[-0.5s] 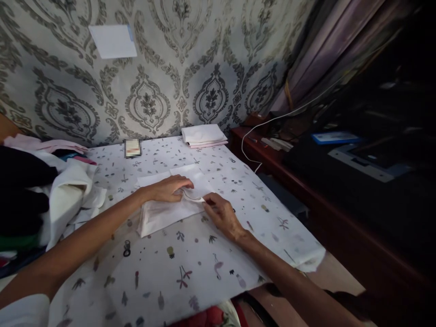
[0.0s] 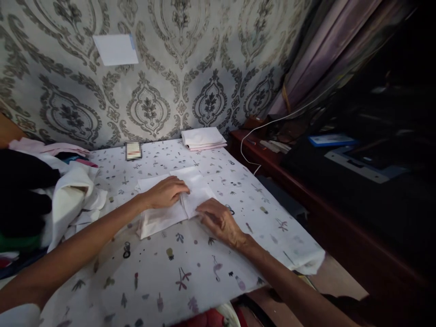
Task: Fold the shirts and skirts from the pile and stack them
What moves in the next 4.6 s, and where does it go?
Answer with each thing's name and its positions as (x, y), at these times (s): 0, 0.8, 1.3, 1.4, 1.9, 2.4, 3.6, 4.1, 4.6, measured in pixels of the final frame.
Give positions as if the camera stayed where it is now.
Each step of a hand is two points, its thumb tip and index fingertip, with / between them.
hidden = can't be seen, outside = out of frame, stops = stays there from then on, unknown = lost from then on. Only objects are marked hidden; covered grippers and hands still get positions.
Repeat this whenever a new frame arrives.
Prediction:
folded white garment: (176, 206) (178, 200) (142, 200) (139, 202) (136, 205) (149, 202) (152, 208) (148, 208) (153, 211)
left hand: (179, 191)/(190, 194) (189, 171)/(199, 172) (143, 172)/(150, 175) (138, 178)/(145, 182) (146, 181)/(155, 178) (168, 184)/(175, 175) (143, 187)/(141, 185) (135, 188)/(139, 188) (166, 189)/(172, 183)
right hand: (202, 212)/(195, 212) (206, 197)/(213, 200) (169, 219)/(159, 219) (162, 224)/(152, 226) (146, 232)/(141, 229) (138, 229)/(134, 216) (185, 214)/(186, 194) (176, 223)/(170, 225) (160, 207)/(164, 190)

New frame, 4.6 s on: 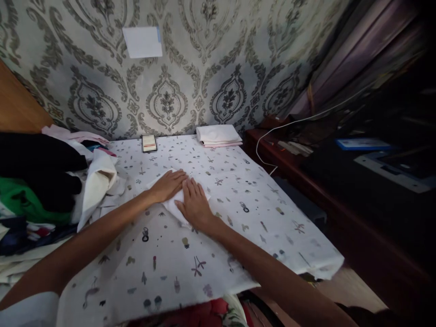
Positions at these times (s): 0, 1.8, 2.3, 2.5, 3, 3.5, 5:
folded white garment: (178, 200) (216, 125) (212, 127) stops
white short-sleeved shirt: (100, 183) (100, 183) (100, 183) (96, 198) (136, 169) (193, 182) (190, 209)
left hand: (183, 182)/(188, 177) (205, 137)/(202, 130) unknown
right hand: (178, 199)/(181, 183) (220, 127)/(220, 120) (164, 159)/(160, 154) (104, 176)/(92, 160) (136, 135)/(133, 136) (220, 129)/(220, 131) unknown

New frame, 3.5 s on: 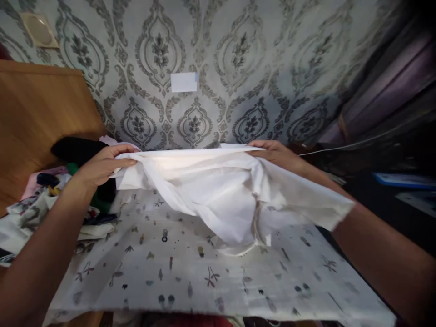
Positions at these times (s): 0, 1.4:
white short-sleeved shirt: (218, 191) (208, 219)
left hand: (137, 163)/(140, 156) (144, 173)/(143, 173)

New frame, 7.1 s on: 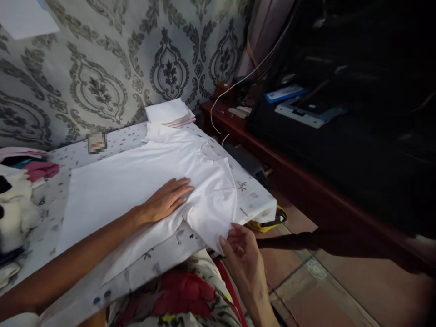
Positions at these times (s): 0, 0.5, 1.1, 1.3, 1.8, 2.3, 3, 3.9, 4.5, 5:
white short-sleeved shirt: (143, 186) (132, 199) (126, 200) (129, 197) (133, 194) (158, 199) (153, 202) (138, 211) (142, 214) (152, 211)
left hand: (185, 199)/(194, 190) (181, 210)/(191, 200) (180, 211)/(190, 199) (183, 221)/(194, 207) (171, 198)/(182, 182) (101, 170)/(103, 163) (92, 169)/(95, 163) (65, 194)/(75, 195) (62, 212)/(74, 209) (74, 216)/(82, 212)
right hand: (221, 235)/(229, 225) (239, 246)/(240, 240) (236, 244)/(239, 250) (233, 248)/(241, 255) (169, 177)/(164, 172) (183, 139)/(180, 137) (166, 135)/(165, 133) (182, 136)/(189, 135) (207, 162)/(207, 162) (197, 137)/(201, 137)

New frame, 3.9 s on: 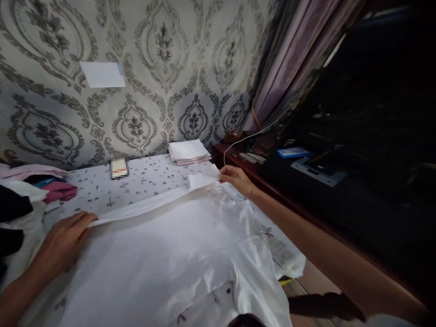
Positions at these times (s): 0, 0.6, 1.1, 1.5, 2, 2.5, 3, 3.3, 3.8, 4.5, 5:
white short-sleeved shirt: (170, 254) (173, 258) (174, 253) (172, 253) (171, 251) (167, 252) (170, 249) (173, 253) (172, 257) (176, 258) (175, 263)
left hand: (92, 225)/(97, 225) (80, 246)/(89, 243) (88, 253)/(94, 247) (96, 236)/(94, 242) (106, 214)/(105, 215) unknown
right hand: (216, 177)/(220, 177) (240, 206)/(239, 206) (218, 176)/(221, 177) (223, 178)/(225, 181) (227, 185)/(227, 185) (220, 177)/(220, 178) (223, 171)/(223, 178) (221, 177)/(220, 178) (211, 187)/(207, 180) (229, 219)/(223, 222) (224, 227)/(219, 228)

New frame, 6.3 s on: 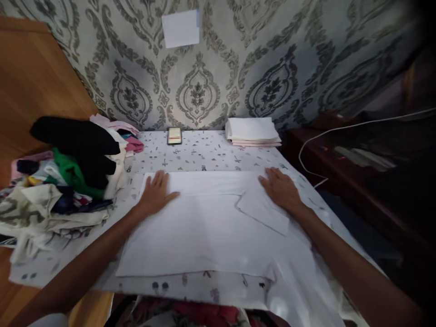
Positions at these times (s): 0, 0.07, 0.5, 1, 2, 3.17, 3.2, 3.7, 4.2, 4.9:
white short-sleeved shirt: (208, 223) (208, 223) (198, 224) (206, 220) (199, 207) (204, 199) (204, 199) (211, 198) (204, 198) (206, 196)
left hand: (178, 191)/(169, 174) (171, 191)/(162, 174) (161, 191)/(155, 176) (165, 254)/(171, 237) (138, 253)/(148, 238) (149, 195)/(145, 193) (149, 195)/(145, 193) (217, 183)/(216, 177) (270, 180)/(270, 183) (268, 176)/(267, 178)
right hand: (260, 178)/(262, 169) (260, 177)/(262, 169) (294, 212)/(296, 197) outside/(318, 321) (274, 197)/(272, 190) (269, 180)/(268, 180) (270, 181)/(269, 181) (312, 200)/(308, 209) (309, 217)/(311, 214) (343, 214)/(343, 223)

